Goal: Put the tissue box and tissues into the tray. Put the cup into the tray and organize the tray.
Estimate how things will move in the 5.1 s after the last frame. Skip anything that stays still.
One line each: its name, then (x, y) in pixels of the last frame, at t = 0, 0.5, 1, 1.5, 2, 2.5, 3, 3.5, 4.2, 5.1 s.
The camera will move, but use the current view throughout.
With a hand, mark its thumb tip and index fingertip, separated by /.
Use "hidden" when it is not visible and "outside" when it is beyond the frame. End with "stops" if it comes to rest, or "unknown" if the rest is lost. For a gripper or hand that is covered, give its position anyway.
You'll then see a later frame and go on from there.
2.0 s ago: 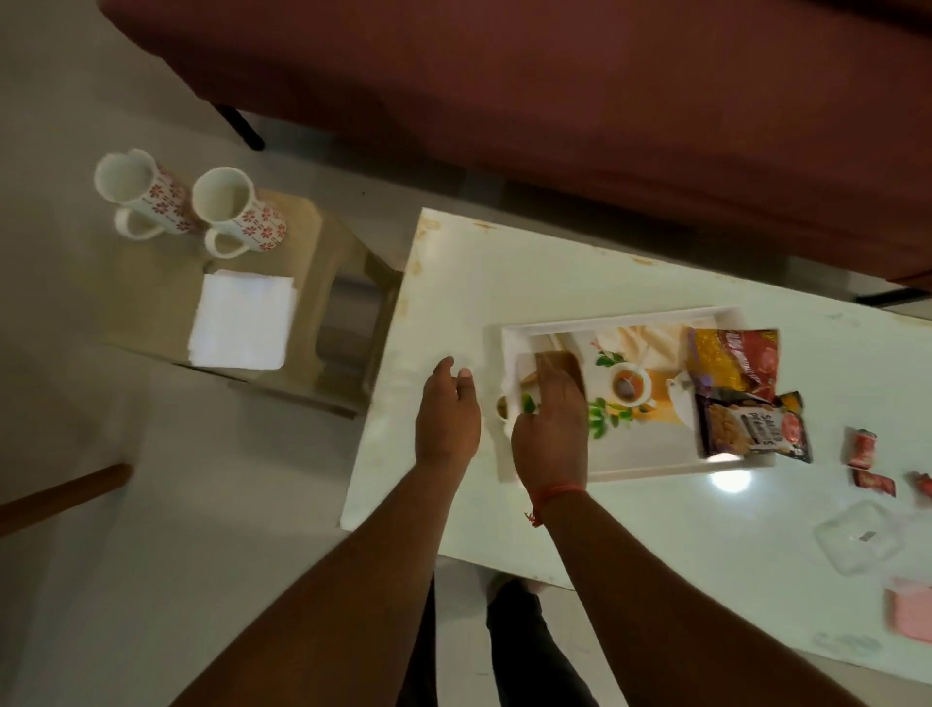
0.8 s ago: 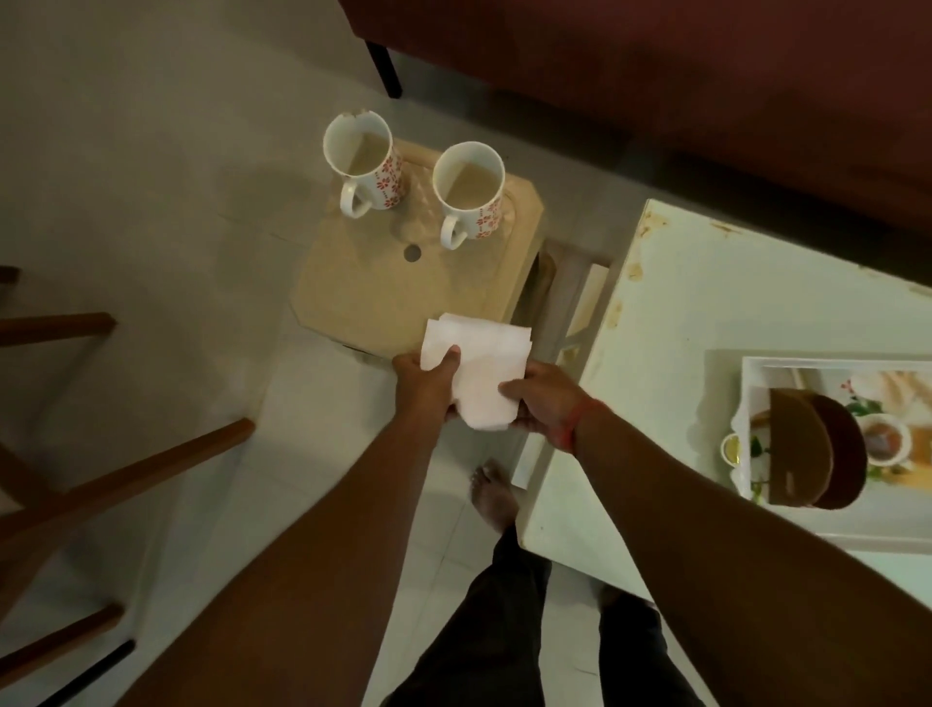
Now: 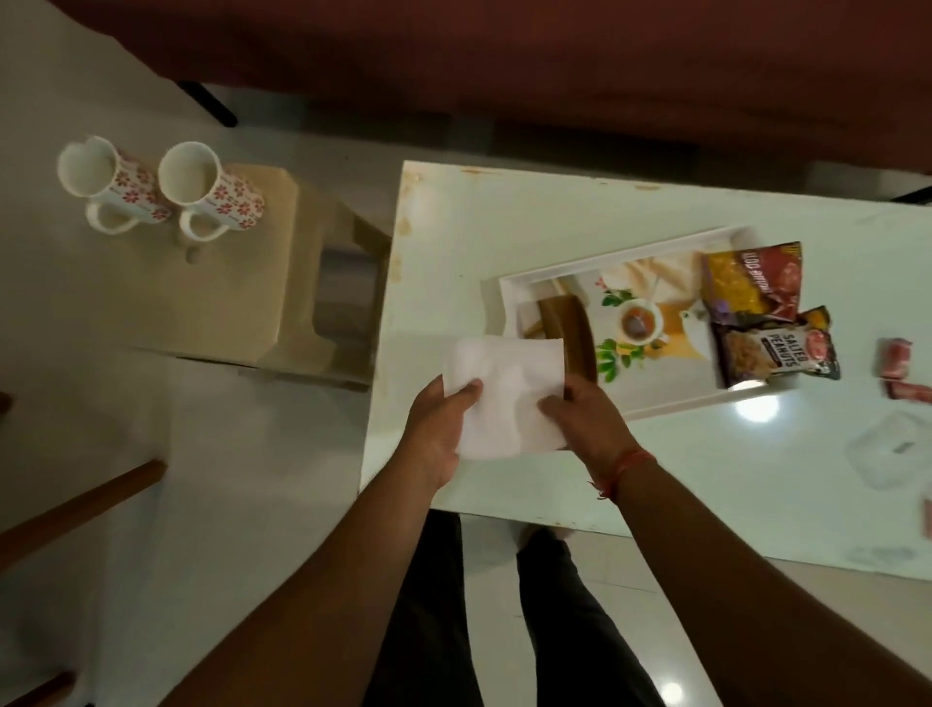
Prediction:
stack of white tissues: (507, 395) (595, 360) (573, 359) (555, 387) (564, 413) (578, 395) (579, 360) (572, 356) (580, 362) (580, 362)
left hand: (481, 384)/(480, 374) (579, 371)/(589, 354) (561, 372)/(583, 365) (545, 350)/(540, 341) (571, 343)/(566, 341) (564, 314)/(557, 315) (575, 304)/(585, 289) (564, 291)/(573, 282) (544, 261)/(531, 274) (187, 269)/(168, 244)
right hand: (544, 402)/(532, 381) (614, 382)/(614, 340) (578, 391)/(583, 342) (594, 379)/(608, 355) (580, 405)/(583, 402) (602, 404)/(615, 389) (580, 403)/(580, 399) (579, 398)/(574, 395) (609, 411)/(619, 406) (261, 260)/(263, 233)

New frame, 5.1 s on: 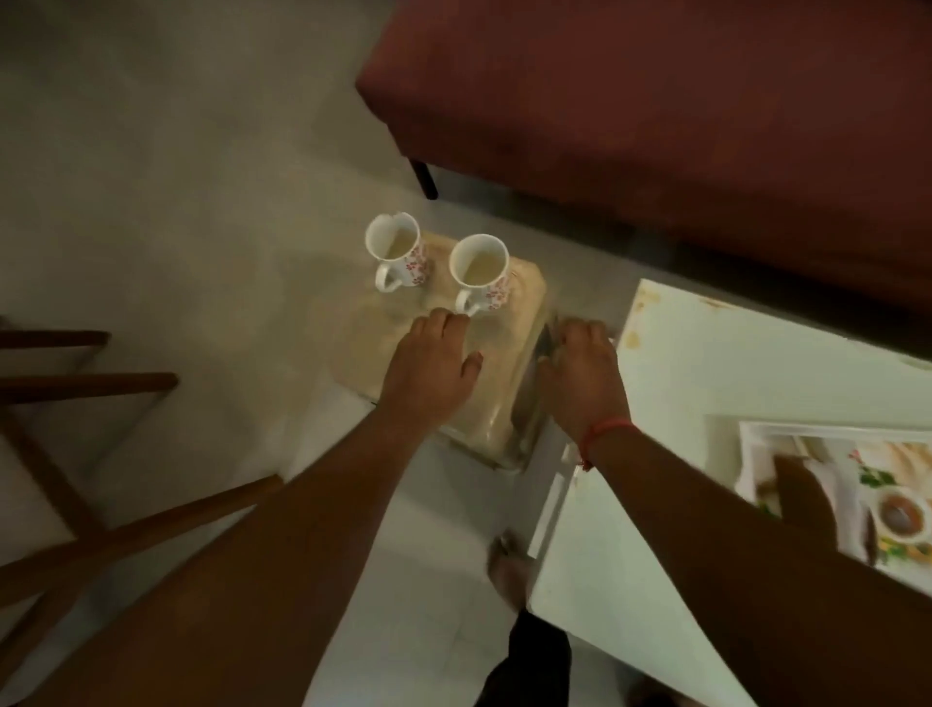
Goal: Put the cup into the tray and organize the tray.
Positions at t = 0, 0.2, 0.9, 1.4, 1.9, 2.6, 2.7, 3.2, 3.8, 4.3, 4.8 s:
chipped white mug with red flowers: (396, 248) (396, 248) (409, 257) (592, 230) outside outside outside outside outside outside outside
white mug with red flowers: (481, 271) (481, 271) (472, 278) (659, 269) outside (931, 552) (931, 553) (928, 557) (926, 556) outside outside
left hand: (476, 352)/(461, 324) (408, 297)/(396, 260) (423, 259)/(416, 222) (603, 260)/(619, 215) outside outside outside outside outside (914, 423)/(903, 401) (798, 439)/(791, 424)
right hand: (547, 360)/(549, 334) (494, 307)/(491, 239) (479, 290)/(451, 248) (667, 313)/(661, 233) outside outside outside outside outside outside outside

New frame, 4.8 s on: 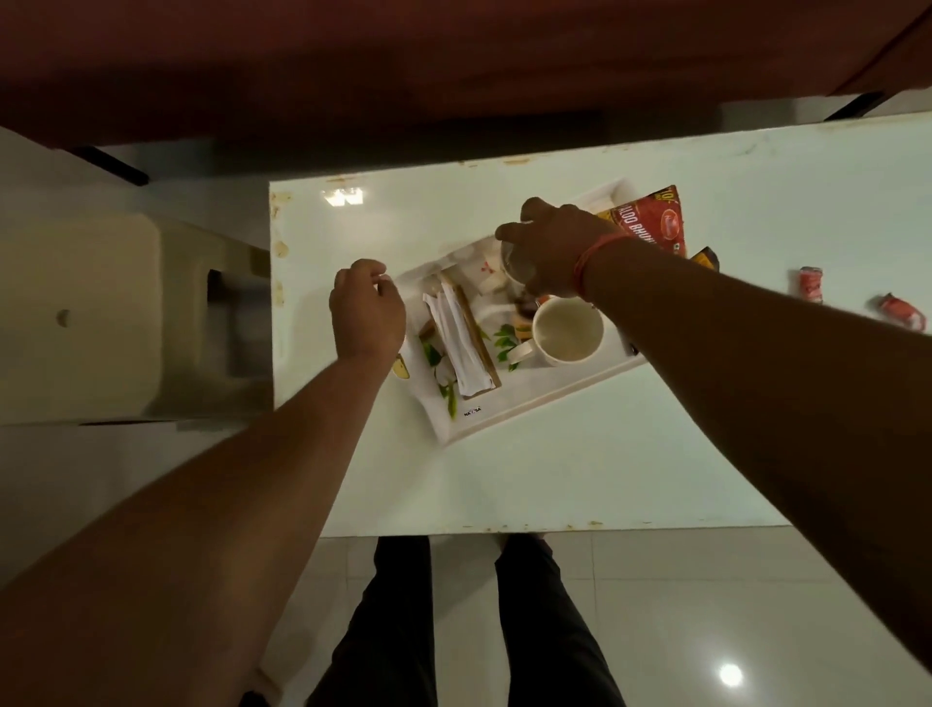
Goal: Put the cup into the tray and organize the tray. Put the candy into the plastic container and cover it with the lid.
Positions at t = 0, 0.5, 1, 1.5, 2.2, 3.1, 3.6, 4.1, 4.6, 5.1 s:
chipped white mug with red flowers: (527, 259) (558, 252) stops
white serving tray with tea print: (536, 312) (538, 313) (540, 313) (564, 300) stops
clear plastic container: (834, 390) (834, 390) (834, 390) (834, 390) (834, 390) (834, 390) (834, 390) (891, 374) (895, 373) (880, 378)
red wrapped candy: (810, 284) (810, 284) (810, 284) (810, 284) (810, 284) (810, 284) (810, 284) (810, 284) (834, 317) (844, 396)
red wrapped candy: (835, 321) (835, 321) (835, 321) (835, 321) (835, 321) (835, 321) (835, 321) (835, 321) (851, 344) (871, 372)
left hand: (379, 277)/(380, 266) (377, 340)/(378, 342) (391, 350)/(396, 341) (414, 292)/(422, 288) (420, 293)/(431, 297) (622, 255)/(624, 244) (859, 377)/(834, 353) (795, 390)/(782, 379) (831, 370)/(778, 378) (800, 370)/(784, 398)
right hand: (529, 290)/(517, 245) (622, 174)/(652, 163) (707, 203)/(682, 266) (757, 233)/(706, 293) (771, 247)/(723, 304) (826, 353)/(817, 343) (922, 390)/(922, 376) (859, 306)/(840, 273) (849, 314)/(847, 309) (857, 381)/(859, 352)

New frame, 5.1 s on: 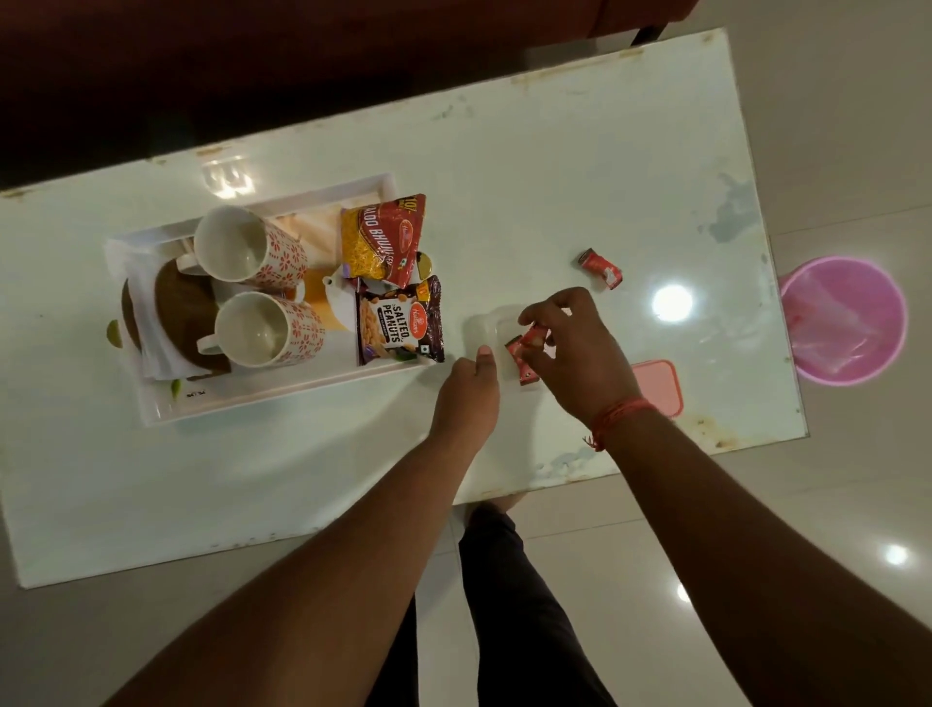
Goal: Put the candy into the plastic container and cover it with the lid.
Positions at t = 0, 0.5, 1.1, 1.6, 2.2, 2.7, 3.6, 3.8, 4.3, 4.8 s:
clear plastic container: (513, 347) (516, 348) (521, 347) (513, 267) (510, 271) (510, 271) (509, 279) (510, 274) stops
pink plastic lid: (650, 389) (650, 389) (650, 389) (650, 389) (650, 389) (618, 400) (508, 255) stops
red wrapped candy: (523, 363) (516, 289) (516, 289) (516, 289) (516, 289) (516, 289) hidden hidden hidden hidden
red wrapped candy: (534, 337) (504, 248) (504, 248) (504, 248) (504, 248) (504, 248) hidden hidden hidden hidden
red wrapped candy: (600, 268) (588, 280) (493, 280) (493, 280) (493, 280) (493, 280) hidden hidden hidden hidden
left hand: (484, 343)/(492, 369) (476, 347)/(486, 368) (503, 349)/(490, 326) (501, 268)/(499, 261) (496, 288)/(465, 277) (507, 380)/(492, 364) (489, 278)/(479, 251) (492, 278)/(474, 244) (491, 306)/(482, 252) (497, 304)/(478, 258)
right hand: (522, 349)/(523, 319) (599, 297)/(591, 276) (560, 339)/(563, 325) (547, 271)/(545, 245) (585, 308)/(604, 279) (626, 440)/(627, 376) (534, 274)/(543, 241) (545, 287)/(538, 263) (531, 284)/(555, 231) (541, 285)/(555, 227)

